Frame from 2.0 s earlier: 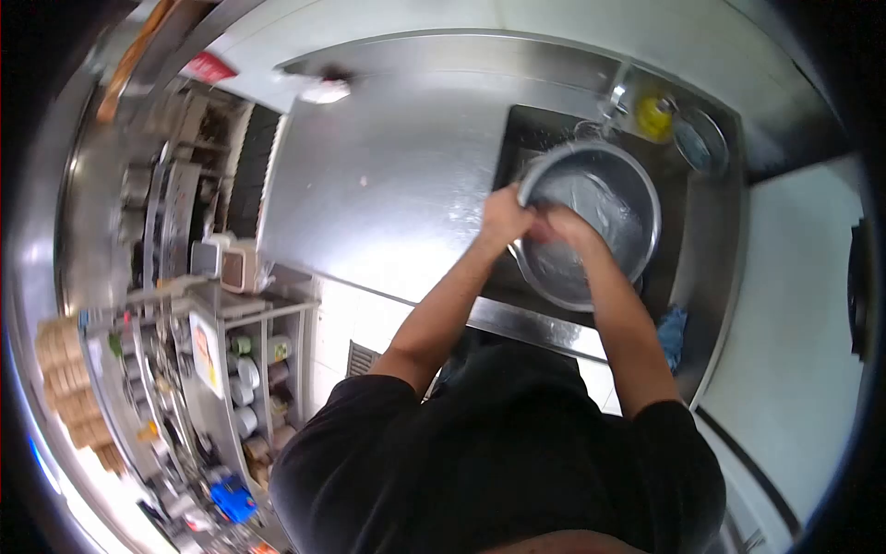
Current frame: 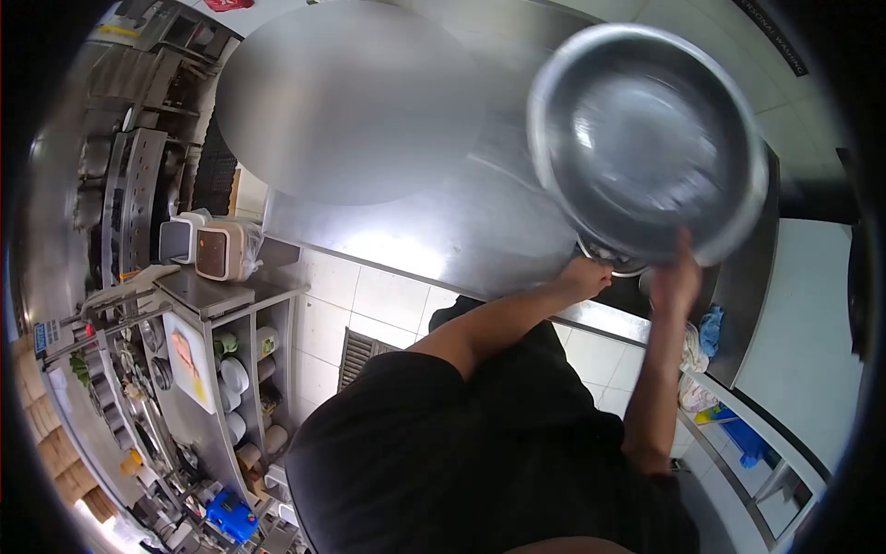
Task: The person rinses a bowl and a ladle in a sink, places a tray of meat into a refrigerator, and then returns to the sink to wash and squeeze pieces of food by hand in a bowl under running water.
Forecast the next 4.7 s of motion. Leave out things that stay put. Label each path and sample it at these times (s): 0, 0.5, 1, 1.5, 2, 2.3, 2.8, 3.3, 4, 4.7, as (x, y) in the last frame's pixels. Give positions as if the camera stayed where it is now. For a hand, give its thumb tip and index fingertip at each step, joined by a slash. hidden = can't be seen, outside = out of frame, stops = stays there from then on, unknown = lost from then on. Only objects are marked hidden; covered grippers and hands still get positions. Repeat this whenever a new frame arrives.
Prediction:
large empty steel bowl: (645, 144) (466, 68) (457, 64) stops
steel bowl with meat and ladle: (612, 258) (634, 215) (645, 216) (654, 228) (630, 216) (620, 214) stops
black scouring pad: hidden hidden hidden hidden hidden hidden hidden hidden (718, 286) (744, 288)
left hand: (605, 281)/(606, 277) (443, 200)/(410, 183) (618, 255)/(625, 232) (689, 154)/(696, 163) (596, 208)/(589, 216) (498, 236)/(495, 238) (402, 394)/(397, 388) (424, 359)/(420, 355) (413, 380)/(413, 377) (400, 370)/(399, 366)
right hand: (681, 232)/(678, 226) (488, 141)/(496, 133) (626, 253)/(638, 245) (687, 159)/(682, 155) (645, 252)/(641, 256) (628, 261)/(626, 264) (670, 200)/(670, 187) (678, 206)/(677, 204) (727, 294)/(730, 289) (751, 289)/(757, 284)

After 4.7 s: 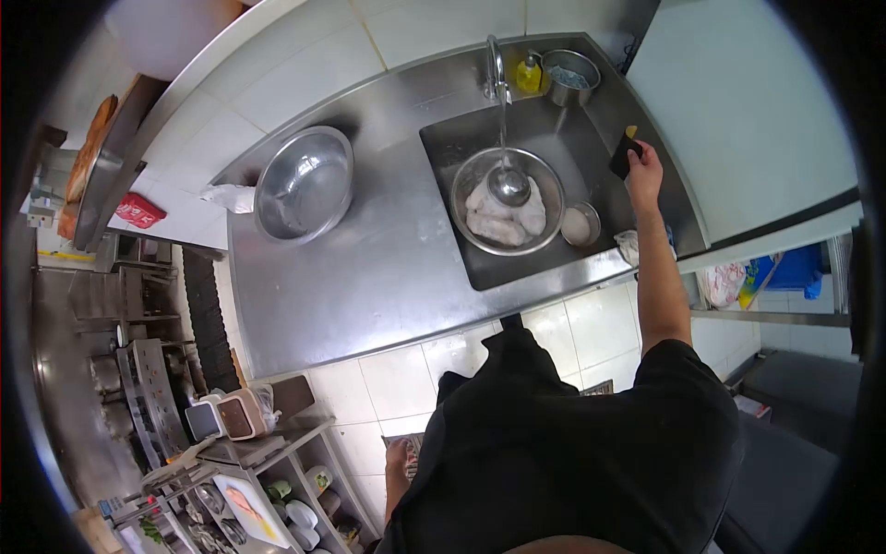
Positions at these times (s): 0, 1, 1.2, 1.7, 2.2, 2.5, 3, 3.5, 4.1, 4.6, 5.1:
black scouring pad: (624, 155) (586, 46) (556, 31) (471, 49) (483, 67) (478, 73) (477, 69) (519, 35) hidden hidden hidden
left hand: (406, 438)/(407, 436) (424, 412)/(423, 411) (417, 406)/(415, 404) (422, 403)/(419, 404) (431, 421)/(429, 421) (426, 420)/(424, 421) (440, 442)/(434, 428) (425, 387)/(417, 380) (419, 377)/(413, 371) (435, 399)/(428, 392) (432, 417)/(431, 415)
right hand: (630, 149)/(634, 140) (584, 42)/(582, 37) (571, 27)/(569, 21) (502, 52)/(499, 48) (512, 58)/(509, 56) (505, 63)/(506, 62) (504, 63)/(501, 57) (537, 46)/(536, 41) unknown

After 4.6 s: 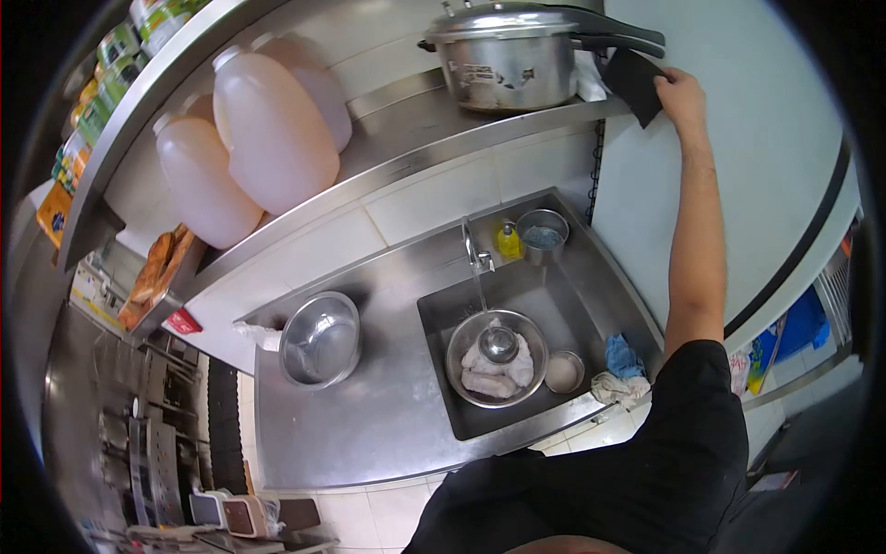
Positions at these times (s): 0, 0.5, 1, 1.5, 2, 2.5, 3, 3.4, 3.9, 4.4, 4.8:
black scouring pad: (634, 84) (622, 70) (609, 70) hidden hidden hidden hidden hidden hidden hidden hidden
clear plastic bag of white powder: (262, 337) (262, 337) (262, 337) (262, 337) (262, 337) (262, 337) (262, 337) (262, 337) (242, 353) (212, 426) (229, 438)
left hand: (424, 527)/(419, 521) (420, 542)/(421, 541) (417, 542)/(417, 543) outside outside outside outside outside (237, 547)/(242, 546) (192, 502)/(195, 500) (195, 479)/(198, 477)
right hand: (656, 76)/(659, 69) (642, 60)/(649, 53) (614, 59)/(616, 48) (498, 319)/(504, 307) (371, 496)/(359, 483) (336, 509)/(324, 486) (327, 497)/(317, 470) (241, 338)/(237, 317) (220, 333)/(223, 322) (194, 405)/(202, 402) (216, 428)/(217, 426)

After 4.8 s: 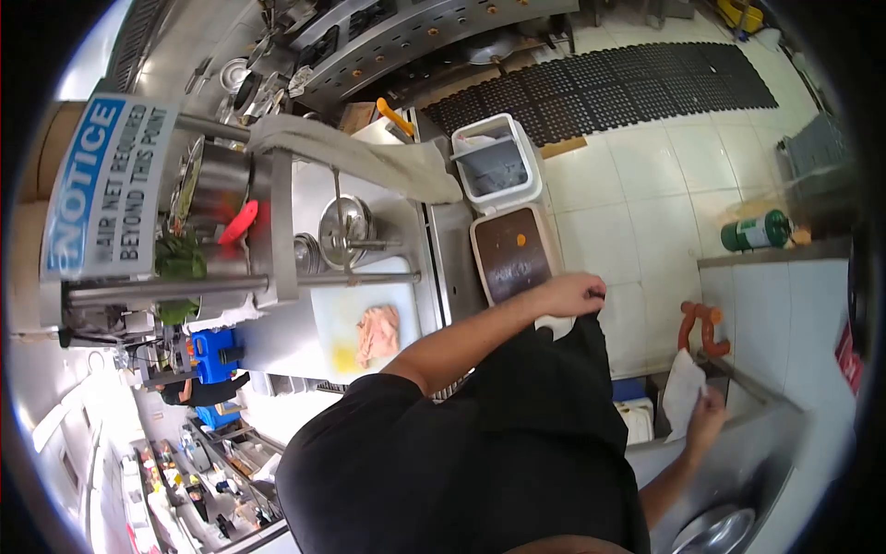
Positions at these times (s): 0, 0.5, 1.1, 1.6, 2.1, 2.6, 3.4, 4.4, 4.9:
clear plastic bag of white powder: (684, 392) (685, 236) (608, 91) (561, 11) outside (442, 19) (380, 65) (397, 92) (358, 62)
left hand: (600, 307)/(601, 292) (658, 270)/(671, 198) (608, 103)/(576, 65) (554, 16)/outside outside (417, 3)/(422, 10) (349, 59)/(353, 60) (342, 45)/(350, 47) (329, 50)/(337, 46)
right hand: (706, 395)/(708, 390) (715, 225)/(712, 227) (603, 75)/(606, 82) outside outside (418, 2)/(416, 4) (350, 57)/(347, 60) (358, 95)/(361, 94) (317, 65)/(327, 70)

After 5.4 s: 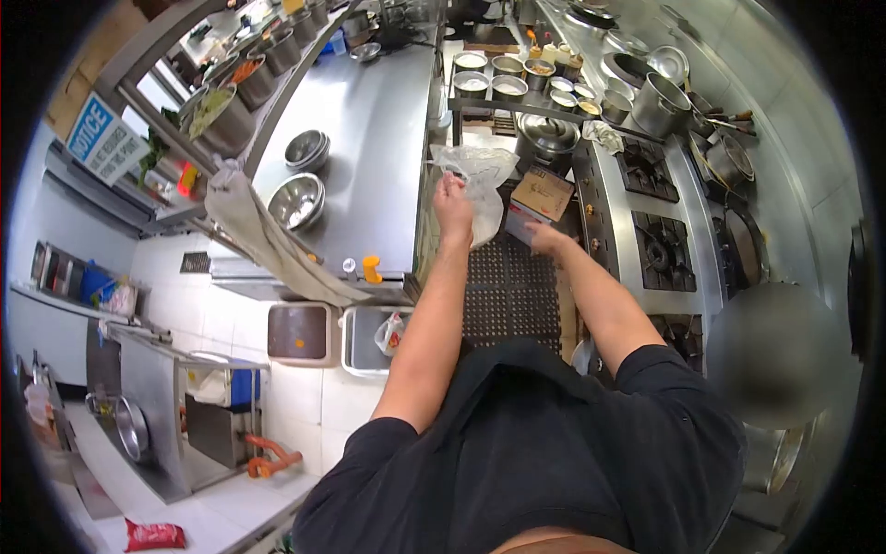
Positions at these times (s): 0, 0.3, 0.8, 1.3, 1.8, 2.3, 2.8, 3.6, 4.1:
clear plastic bag of white powder: (478, 190) (474, 166) (502, 113) (537, 63) (552, 62) (542, 60) (534, 63) (523, 61) (521, 58)
left hand: (449, 174)/(462, 187) (453, 150)/(467, 165) (478, 99)/(489, 108) (524, 49)/(532, 52) (529, 35)/(521, 23) (522, 46)/(520, 49) (510, 59)/(507, 62) (504, 66)/(500, 69) (502, 64)/(499, 68)
right hand: (530, 235)/(527, 230) (532, 238)/(523, 223) (512, 191)/(510, 193) (561, 87)/(530, 84) (570, 67)/(568, 71) (558, 68)/(567, 72) (551, 60)/(559, 62) (540, 49)/(542, 48) (537, 46)/(538, 45)

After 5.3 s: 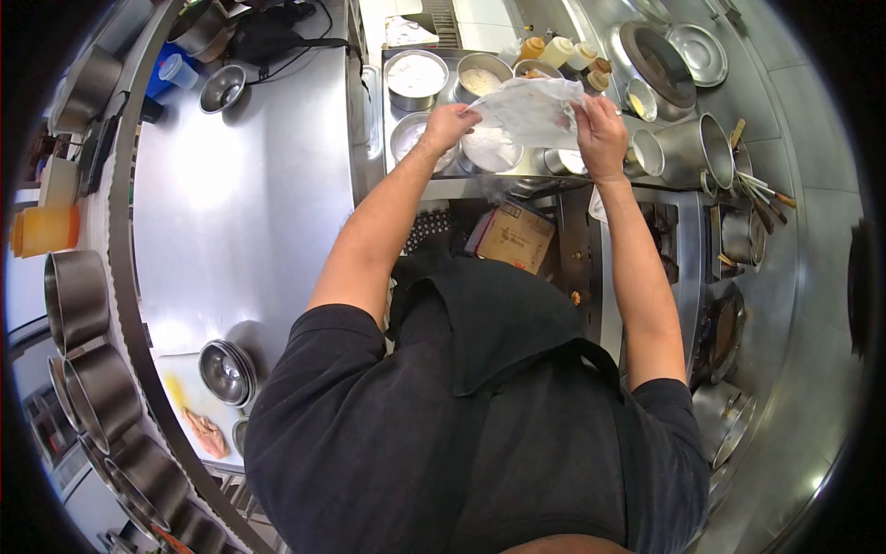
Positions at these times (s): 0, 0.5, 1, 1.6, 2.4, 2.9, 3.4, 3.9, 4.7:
clear plastic bag of white powder: (529, 112) (585, 146) (552, 286) (469, 467) (390, 453) (386, 454) hidden hidden hidden
left hand: (480, 118)/(479, 116) (523, 115)/(518, 109) (527, 290)/(523, 287) (464, 477)/(456, 472) (516, 519)/(521, 514) outside/(452, 552) (437, 551)/(441, 546) (372, 546)/(374, 542) outside
right hand: (576, 106)/(578, 97) (644, 162)/(645, 156) (587, 259)/(600, 239) (465, 456)/(458, 450) (398, 459)/(395, 450) (406, 459)/(404, 449) (408, 474)/(406, 467) (317, 511)/(317, 504) (233, 480)/(234, 473)

